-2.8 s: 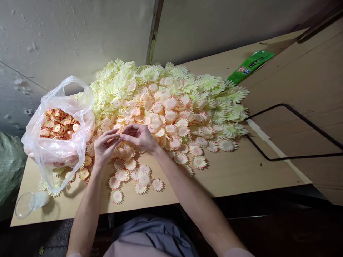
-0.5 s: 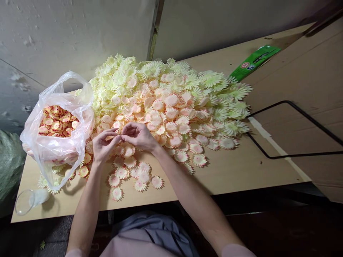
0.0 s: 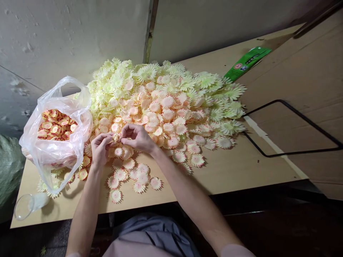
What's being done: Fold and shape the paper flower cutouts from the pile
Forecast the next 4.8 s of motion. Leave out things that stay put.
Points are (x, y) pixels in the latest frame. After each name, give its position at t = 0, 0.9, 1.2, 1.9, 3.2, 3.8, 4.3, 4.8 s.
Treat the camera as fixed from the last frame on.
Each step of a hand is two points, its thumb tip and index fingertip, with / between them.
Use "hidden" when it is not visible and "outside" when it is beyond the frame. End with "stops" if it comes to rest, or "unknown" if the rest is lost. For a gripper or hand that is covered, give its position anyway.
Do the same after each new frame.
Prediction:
peach paper flower cutout stack: (115, 138) (116, 138) (116, 135) (108, 131) (117, 134) stops
left hand: (112, 137)/(111, 139) (118, 139)/(118, 134) (111, 136)/(114, 133) (108, 134)/(102, 128) (114, 137)/(108, 129) (116, 139)/(112, 131) stops
right hand: (121, 141)/(123, 137) (115, 143)/(119, 137) (118, 136)/(120, 137) (130, 121)/(131, 115) (119, 138)/(117, 140) (117, 140)/(119, 142) (118, 141)/(117, 142) (118, 141)/(119, 145)

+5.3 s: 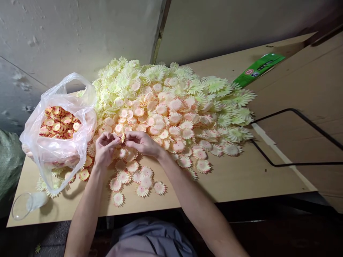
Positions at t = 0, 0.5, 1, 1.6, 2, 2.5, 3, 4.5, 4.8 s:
peach paper flower cutout stack: (122, 138) (113, 133) (123, 135) (123, 138) (123, 138) (124, 140) (123, 139) (109, 131) (113, 131)
left hand: (119, 140)/(110, 141) (111, 136)/(105, 137) (122, 142)/(116, 140) (122, 140)/(115, 133) (122, 142)/(115, 134) (124, 145)/(117, 136) (121, 143)/(115, 139) (106, 133)/(104, 133) (111, 134)/(109, 134)
right hand: (126, 145)/(129, 147) (133, 124)/(133, 131) (125, 138)/(124, 142) (123, 146)/(120, 141) (125, 142)/(124, 143) (126, 143)/(124, 144) (127, 143)/(124, 144) (129, 137)/(128, 138) (129, 133)/(128, 134)

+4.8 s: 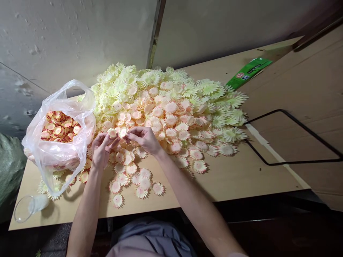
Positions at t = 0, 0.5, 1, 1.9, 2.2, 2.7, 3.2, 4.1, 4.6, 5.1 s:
peach paper flower cutout stack: (112, 133) (120, 139) (122, 139) (121, 136) (119, 135) (117, 134) (121, 137) (122, 136) (123, 136) (120, 137)
left hand: (110, 137)/(108, 137) (114, 140)/(117, 142) (121, 142)/(122, 143) (115, 139)/(117, 141) (117, 139)/(119, 142) (111, 137)/(116, 134) (119, 141)/(120, 135) (120, 142)/(121, 138) (122, 145)/(122, 138) (117, 140)/(119, 137)
right hand: (127, 136)/(126, 136) (124, 139)/(125, 141) (124, 142)/(126, 145) (129, 135)/(128, 138) (133, 130)/(132, 133) (141, 121)/(141, 134) (121, 142)/(121, 143) (124, 139)/(122, 142) (123, 140)/(121, 141) (123, 140)/(120, 140)

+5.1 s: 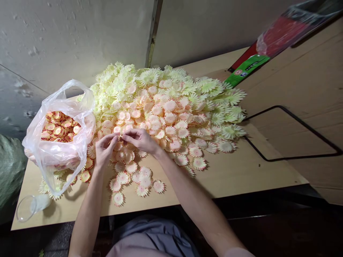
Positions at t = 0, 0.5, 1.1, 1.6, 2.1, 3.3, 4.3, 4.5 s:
left hand: (117, 139)/(118, 136) (118, 139)/(120, 140) (113, 137)/(116, 137) (113, 136)/(114, 137) (108, 135)/(108, 135) (118, 139)/(119, 138) stops
right hand: (123, 139)/(120, 139) (122, 140)/(121, 141) (123, 141)/(123, 142) (127, 142)/(130, 142) (132, 128)/(136, 136) (121, 141)/(118, 141) stops

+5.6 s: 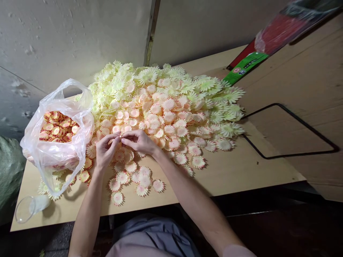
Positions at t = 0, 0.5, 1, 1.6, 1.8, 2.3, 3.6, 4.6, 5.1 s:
left hand: (119, 140)/(121, 138) (119, 140)/(120, 137) (120, 140)/(121, 139) (120, 140)/(119, 141) (113, 137)/(114, 139) (117, 139)/(117, 141) (116, 139)/(114, 142) outside outside
right hand: (121, 141)/(117, 140) (122, 142)/(118, 141) (124, 140)/(121, 142) (123, 142)/(121, 144) (124, 142)/(122, 143) (125, 140)/(125, 142) (135, 142)/(138, 144) outside/(319, 222) unknown

